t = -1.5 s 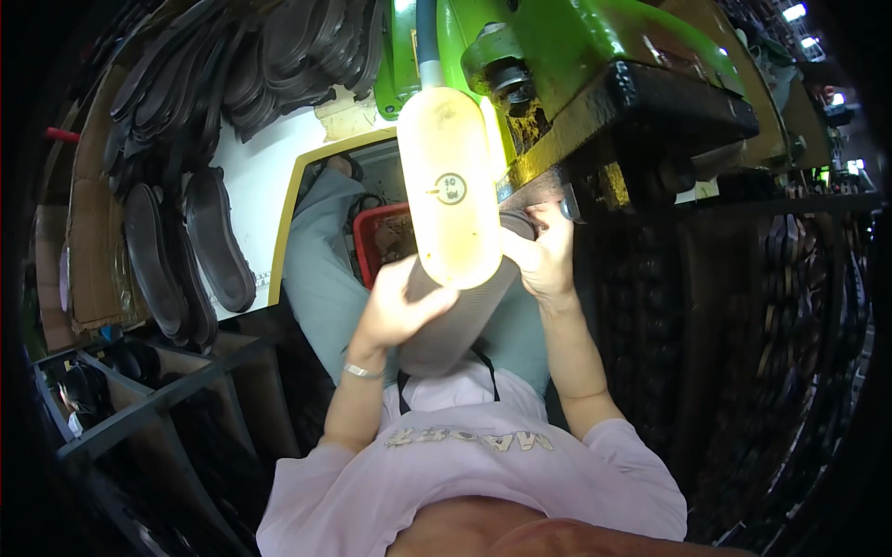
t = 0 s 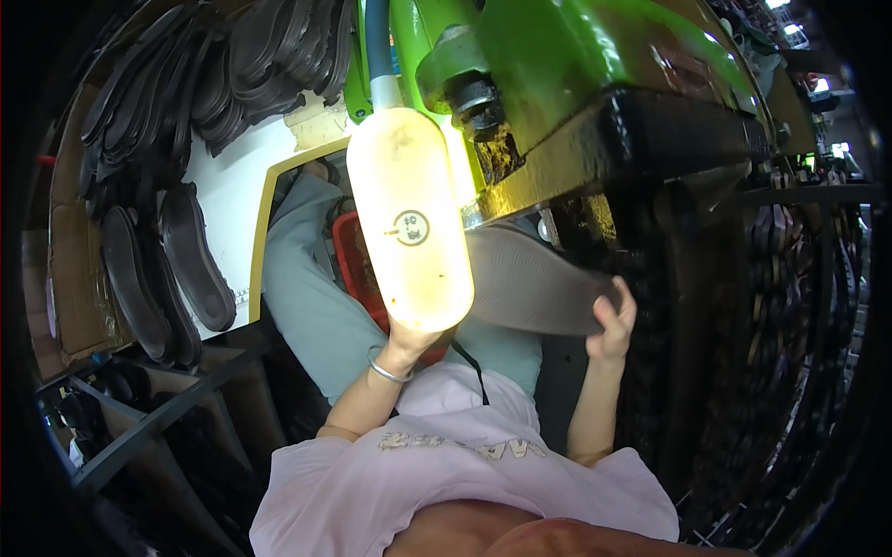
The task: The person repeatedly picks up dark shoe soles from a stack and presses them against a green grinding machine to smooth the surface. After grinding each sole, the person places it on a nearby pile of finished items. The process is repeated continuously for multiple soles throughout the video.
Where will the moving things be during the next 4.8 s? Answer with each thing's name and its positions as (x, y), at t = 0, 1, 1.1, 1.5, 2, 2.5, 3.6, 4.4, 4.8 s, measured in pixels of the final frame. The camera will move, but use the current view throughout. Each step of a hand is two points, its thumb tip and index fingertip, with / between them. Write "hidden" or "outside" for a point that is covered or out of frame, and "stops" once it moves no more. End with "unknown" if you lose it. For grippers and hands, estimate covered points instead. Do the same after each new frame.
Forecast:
dark brown shoe sole: (513, 278) (536, 254) (533, 253) (435, 268) (455, 262) (443, 276) (491, 251) (467, 257) (409, 290)
left hand: (458, 269)/(452, 249) (455, 261)/(449, 235) (449, 263)/(442, 236) (345, 265)/(341, 241) (385, 286)/(361, 261) (415, 258)/(394, 246) (438, 245)/(424, 224) (425, 244)/(407, 219) (367, 281)/(333, 271)
right hand: (599, 300)/(602, 278) (640, 191)/(635, 170) (635, 186)/(630, 167) (548, 221)/(538, 201) (541, 229)/(541, 198) (539, 213)/(529, 193) (574, 193)/(562, 189) (566, 223)/(557, 207) (484, 246)/(481, 223)

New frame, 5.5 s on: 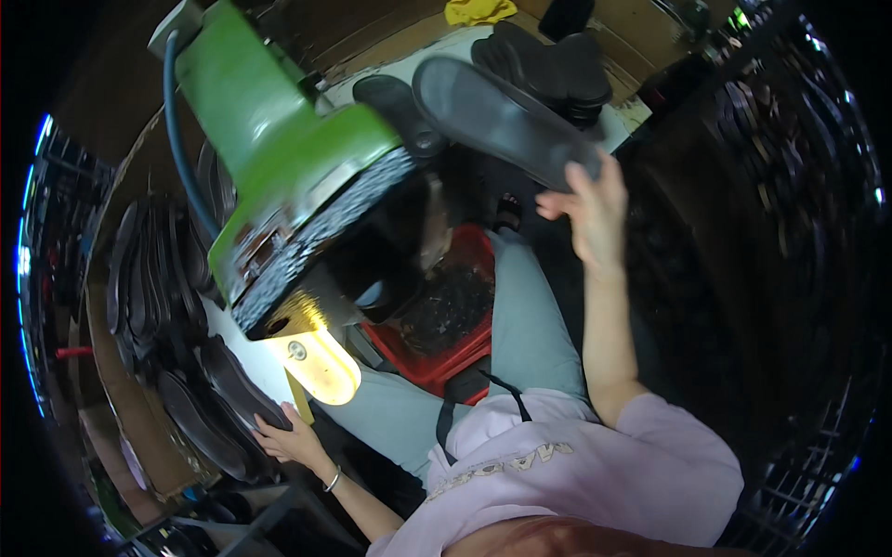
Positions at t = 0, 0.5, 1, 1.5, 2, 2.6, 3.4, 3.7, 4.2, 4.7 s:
dark brown shoe sole: (505, 123) (453, 93) hidden hidden hidden hidden hidden hidden hidden hidden
dark brown shoe sole: (243, 387) (324, 402) (470, 330) (495, 302) (399, 352) (440, 331) (452, 339) (477, 342) (466, 305) (381, 363)
left hand: (286, 407)/(258, 416) (314, 451)/(256, 432) (465, 303)/(461, 288) (437, 318)/(423, 302) (367, 386)/(358, 370) (444, 319)/(434, 306) (430, 307)/(425, 298) (434, 333)/(419, 319) (423, 323)/(402, 301) (346, 385)/(333, 369)
right hand: (575, 162)/(578, 147) (460, 197)/(470, 178) (498, 382)/(491, 353) (574, 286)/(574, 249) (481, 288)/(465, 244) (496, 258)/(502, 234) (477, 365)/(474, 325) (567, 368)/(564, 342) (542, 191)/(534, 173) (457, 276)/(447, 240)

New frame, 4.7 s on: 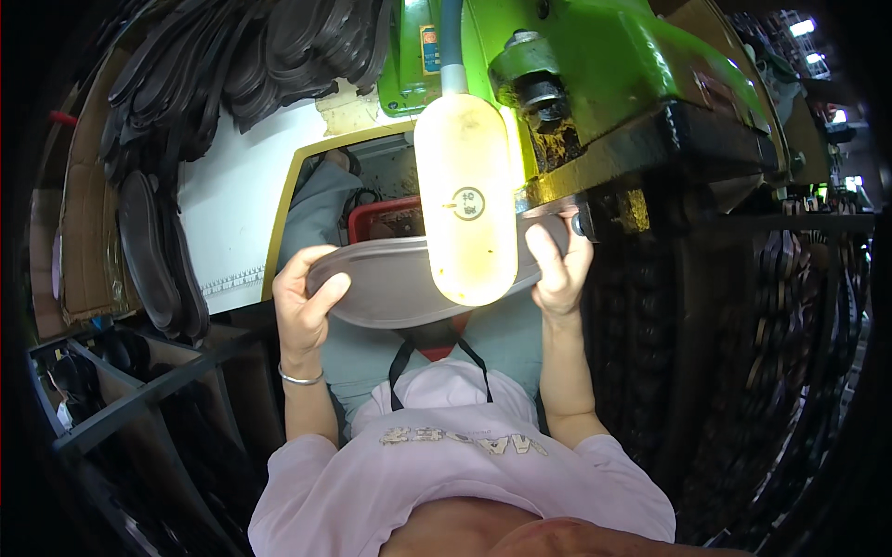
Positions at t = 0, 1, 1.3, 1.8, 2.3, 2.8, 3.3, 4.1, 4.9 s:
dark brown shoe sole: (435, 276) (651, 130) (605, 77) stops
dark brown shoe sole: (144, 251) (144, 251) (150, 223) (380, 260) (495, 302) (515, 284) (555, 264) (467, 293) (562, 266)
left hand: (345, 279)/(339, 255) (183, 289)/(146, 296) (169, 264)/(144, 267) (289, 320)/(271, 296) (425, 292)/(448, 261) (515, 249)/(515, 238) (492, 251)/(486, 230) (443, 313)/(444, 277) (493, 262)/(488, 233)
right hand: (532, 232)/(542, 195) (659, 204)/(664, 187) (596, 114)/(603, 120) (518, 501)/(503, 502) (528, 332)/(539, 281) (487, 356)/(491, 315) (619, 271)/(628, 247) (493, 236)/(510, 204) (642, 259)/(642, 244)

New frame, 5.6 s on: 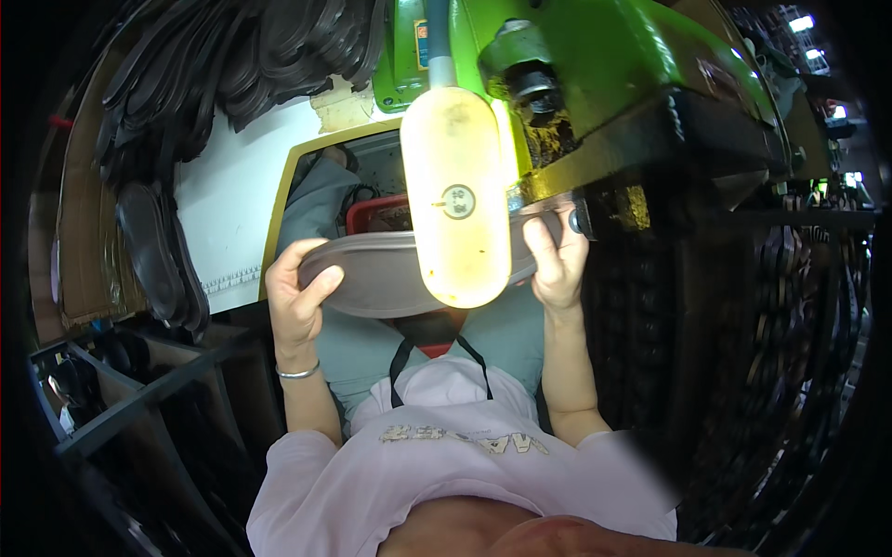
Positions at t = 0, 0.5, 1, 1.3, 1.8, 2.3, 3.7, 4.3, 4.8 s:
dark brown shoe sole: (429, 269) (510, 249) (474, 250) (485, 250) (437, 288) (594, 234) hidden hidden hidden
dark brown shoe sole: (148, 252) (148, 252) (148, 252) (148, 252) (148, 252) (148, 252) (509, 285) (532, 248) (466, 256)
left hand: (340, 271)/(333, 248) (439, 253)/(431, 230) (402, 256)/(391, 217) (432, 242)/(422, 214) (403, 300)/(381, 297) (291, 276)/(260, 263) (505, 244)/(503, 231) (459, 247)/(457, 220) (394, 271)/(389, 251)
right hand: (528, 225)/(534, 189) (608, 193)/(608, 176) (567, 228)/(574, 204) (562, 220)/(566, 201) (481, 234)/(497, 205) (666, 225)/(671, 204) (508, 345)/(514, 315) (627, 192)/(635, 173) (576, 216)/(595, 173)

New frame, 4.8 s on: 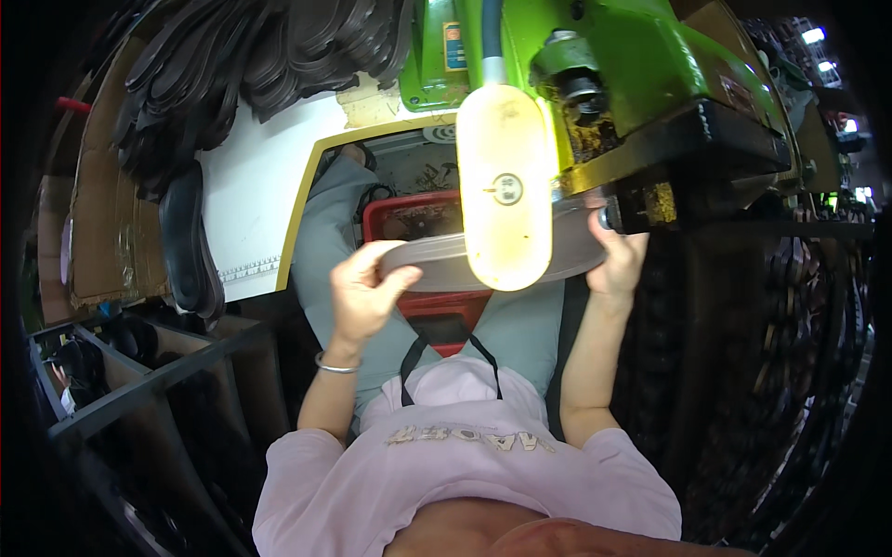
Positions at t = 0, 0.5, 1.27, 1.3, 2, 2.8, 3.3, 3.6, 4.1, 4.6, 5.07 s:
dark brown shoe sole: (491, 253) (562, 236) (490, 299) (493, 300) (572, 273) (456, 281) (531, 254) (580, 242) (466, 280) (646, 239) (578, 65)
black shoe sole: (187, 240) (187, 240) (187, 240) (187, 240) (187, 240) (187, 240) (187, 240) (187, 240) (187, 240) (187, 240) (195, 210)
left hand: (419, 266)/(414, 245) (492, 243)/(485, 222) (446, 341)/(444, 317) (472, 324)/(468, 299) (487, 256)/(478, 228) (396, 311)/(389, 308) (461, 272)/(449, 257) (506, 241)/(500, 225) (377, 277)/(371, 286) (307, 269)/(281, 254) (201, 252)/(167, 241)
right hand: (597, 220)/(616, 179) (647, 191)/(660, 167) (507, 238)/(523, 196) (510, 238)/(527, 196) (624, 309)/(624, 292) (513, 238)/(520, 206) (616, 225)/(617, 210) (674, 223)/(665, 220) (539, 236)/(539, 226) (680, 237)/(672, 234) (570, 110)/(565, 109)

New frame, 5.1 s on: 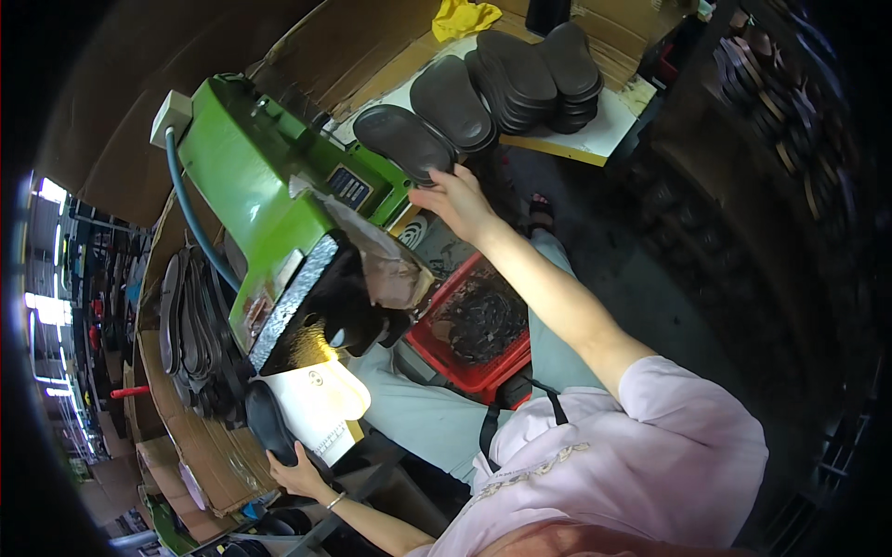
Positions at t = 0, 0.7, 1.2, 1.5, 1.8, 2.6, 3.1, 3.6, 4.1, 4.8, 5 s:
black shoe sole: (272, 423) (523, 328) (531, 305) (498, 221) (449, 91) hidden hidden hidden hidden hidden hidden
dark brown shoe sole: hidden (283, 451) (283, 451) (283, 451) (283, 451) (436, 397) (502, 346) (500, 338) (419, 348) (427, 330) (422, 339)
left hand: (295, 447)/(267, 452) (498, 313)/(488, 296) (483, 333)/(472, 316) (484, 315)/(475, 295) (431, 373)/(414, 364) (460, 431)/(426, 389) (507, 321)/(499, 303) (477, 323)/(469, 313) (424, 346)/(413, 327) (467, 326)/(457, 309) (438, 346)/(436, 330)
right hand: (436, 175)/(441, 169) (560, 358)/(552, 332) (608, 272)/(603, 254) (490, 249)/(507, 204) (464, 95)/(474, 76) (508, 316)/(497, 302) (565, 369)/(560, 340) (576, 349)/(575, 324) (522, 215)/(514, 185) (553, 165)/(541, 138) (532, 191)/(518, 174)

